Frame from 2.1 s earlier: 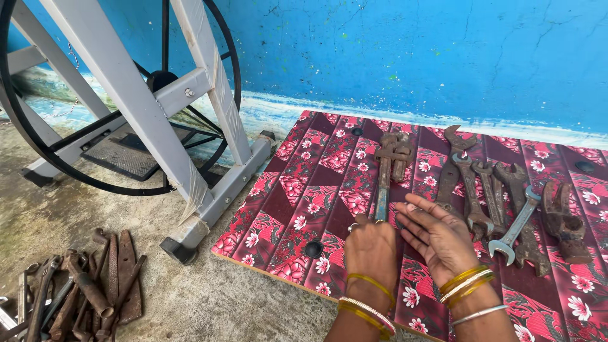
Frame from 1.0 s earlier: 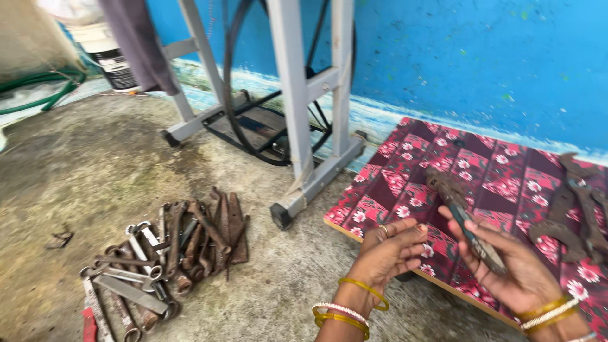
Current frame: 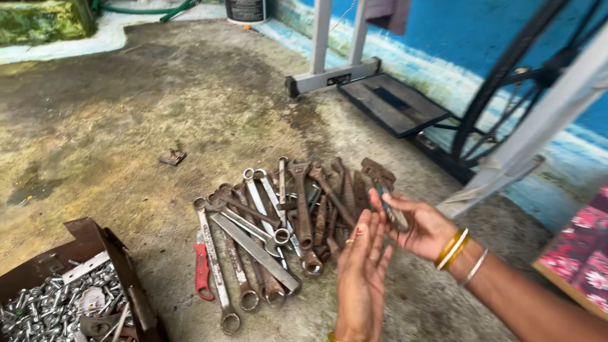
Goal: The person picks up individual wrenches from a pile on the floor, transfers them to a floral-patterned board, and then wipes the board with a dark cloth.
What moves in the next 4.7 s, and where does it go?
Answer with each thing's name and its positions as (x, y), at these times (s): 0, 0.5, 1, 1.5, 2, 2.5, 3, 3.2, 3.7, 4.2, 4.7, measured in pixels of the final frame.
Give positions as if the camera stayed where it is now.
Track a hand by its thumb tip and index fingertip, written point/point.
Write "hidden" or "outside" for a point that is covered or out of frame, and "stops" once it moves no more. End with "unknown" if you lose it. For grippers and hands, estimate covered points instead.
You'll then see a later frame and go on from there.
rusty pipe wrench with blue handle: (385, 193) (362, 201) (351, 206) stops
medium rusty open-end wrench: outside outside outside outside outside outside outside outside outside (432, 250) (268, 250)
left hand: (358, 231)/(368, 213) (321, 219)/(333, 208) (346, 232)/(338, 220) (589, 273)/(569, 255) outside outside outside outside outside (456, 279)/(454, 259) (258, 264)/(278, 256)
right hand: (387, 197)/(380, 194) (353, 203)/(351, 201) (422, 204)/(402, 200) outside outside outside outside outside outside (484, 314)/(463, 317) (290, 253)/(286, 263)

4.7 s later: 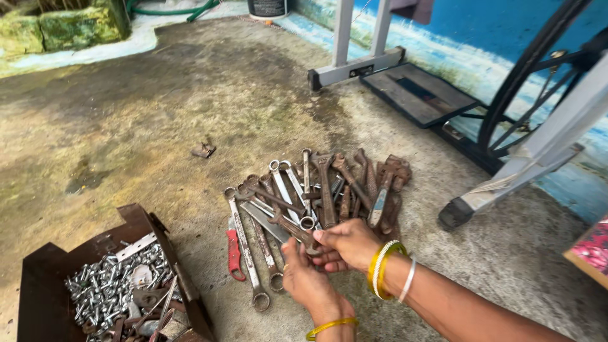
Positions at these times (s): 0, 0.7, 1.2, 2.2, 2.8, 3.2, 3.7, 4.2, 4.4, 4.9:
medium rusty open-end wrench: (295, 231) (268, 253) stops
large flat rusty wrench with wide jaws: outside outside outside outside outside outside (483, 224) (298, 203) (288, 196) (285, 198)
left hand: (286, 243)/(306, 236) (289, 228)/(300, 213) outside outside outside outside (561, 268)/(510, 232) (320, 245)/(308, 224) (304, 250)/(305, 233) (314, 237)/(324, 219)
right hand: (317, 234)/(314, 244) (375, 217)/(363, 210) outside outside outside outside outside/(600, 305) (345, 216)/(339, 221) (318, 206)/(314, 202) (372, 206)/(357, 204)

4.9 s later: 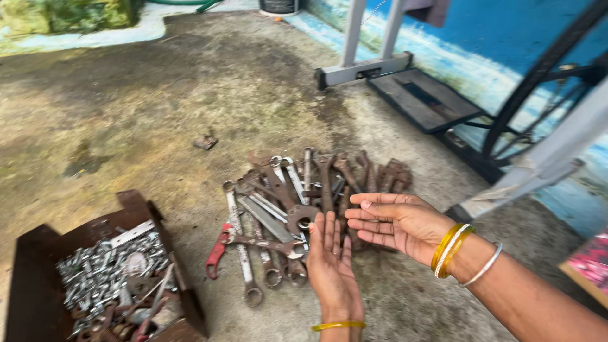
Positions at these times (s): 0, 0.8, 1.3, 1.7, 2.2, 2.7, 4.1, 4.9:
silver open-end wrench: outside outside outside outside outside outside (267, 237) (267, 237)
left hand: (308, 229)/(320, 214) outside outside outside outside outside (311, 228)/(314, 213) outside
right hand: (368, 203)/(353, 201) outside outside outside outside outside (348, 214)/(337, 210) outside

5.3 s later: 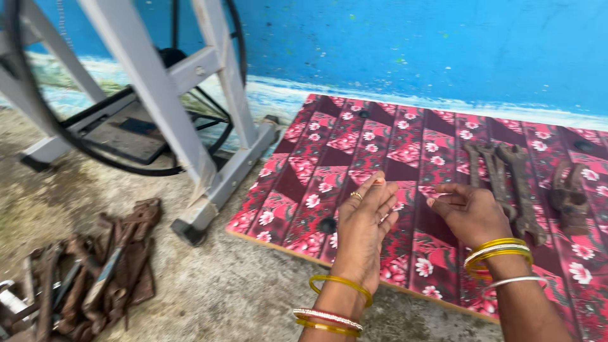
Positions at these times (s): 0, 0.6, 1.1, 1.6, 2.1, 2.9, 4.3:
small rusty open-end wrench: (474, 171) (464, 174) (385, 181) (257, 205) (83, 261) outside outside
slim rusty open-end wrench: (494, 179) (494, 179) (494, 179) (494, 179) hidden hidden (464, 178)
left hand: (376, 182)/(380, 176) (438, 193)/(426, 189) (386, 192)/(395, 191) (240, 229)/(248, 200) (25, 312)/(31, 288) outside (427, 193)/(422, 188)
right hand: (429, 204)/(435, 192) (447, 214)/(457, 198) (409, 200)/(400, 189) (266, 233)/(253, 221) (58, 290)/(63, 295) outside/(10, 318) (467, 204)/(478, 185)

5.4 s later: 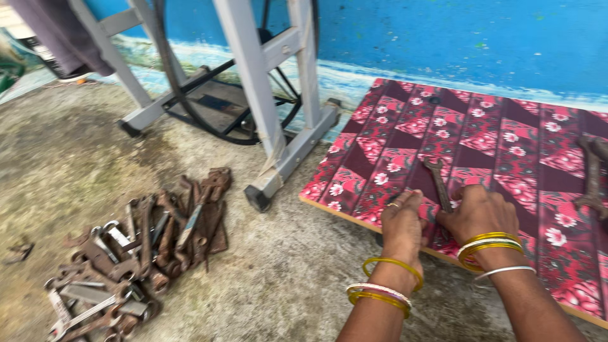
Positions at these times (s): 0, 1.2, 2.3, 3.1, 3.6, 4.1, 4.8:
slim rusty open-end wrench: (442, 190) (46, 267) hidden hidden hidden hidden hidden
long thick rusty open-end wrench: outside outside outside outside (602, 197) (573, 185) (286, 185)
left hand: (419, 196)/(417, 195) (119, 260)/(124, 253) (205, 184)/(213, 171) (532, 202)/(523, 188) (548, 208)/(537, 197) (537, 201)/(527, 192) (268, 192)/(260, 187)
right hand: (435, 214)/(458, 198) (132, 257)/(138, 255) (227, 177)/(232, 177) (544, 207)/(537, 194) (579, 233)/(606, 207) (591, 210)/(584, 207) (271, 195)/(273, 197)

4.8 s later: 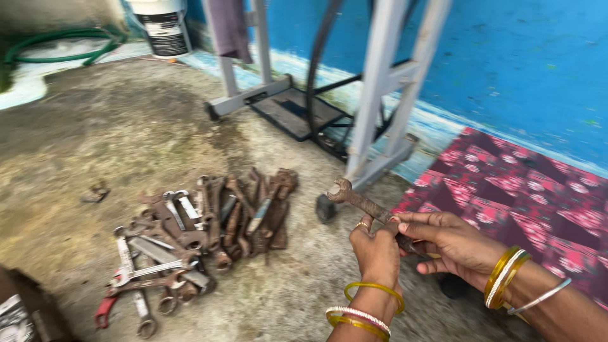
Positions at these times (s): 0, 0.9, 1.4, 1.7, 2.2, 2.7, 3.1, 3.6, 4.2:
long thick rusty open-end wrench: (377, 213) (247, 192) stops
short rusty open-end wrench: outside outside outside outside outside outside outside (519, 238) (276, 210)
left hand: (395, 219)/(377, 211) (193, 214)/(211, 221) (285, 187)/(294, 183) (410, 192)/(414, 186) (596, 263)/(592, 259) outside outside (551, 247)/(549, 244) (293, 216)/(285, 207)
right hand: (403, 222)/(396, 224) (226, 189)/(221, 202) (318, 183)/(308, 187) (455, 192)/(433, 193) outside outside outside (557, 250)/(534, 251) (309, 212)/(313, 210)

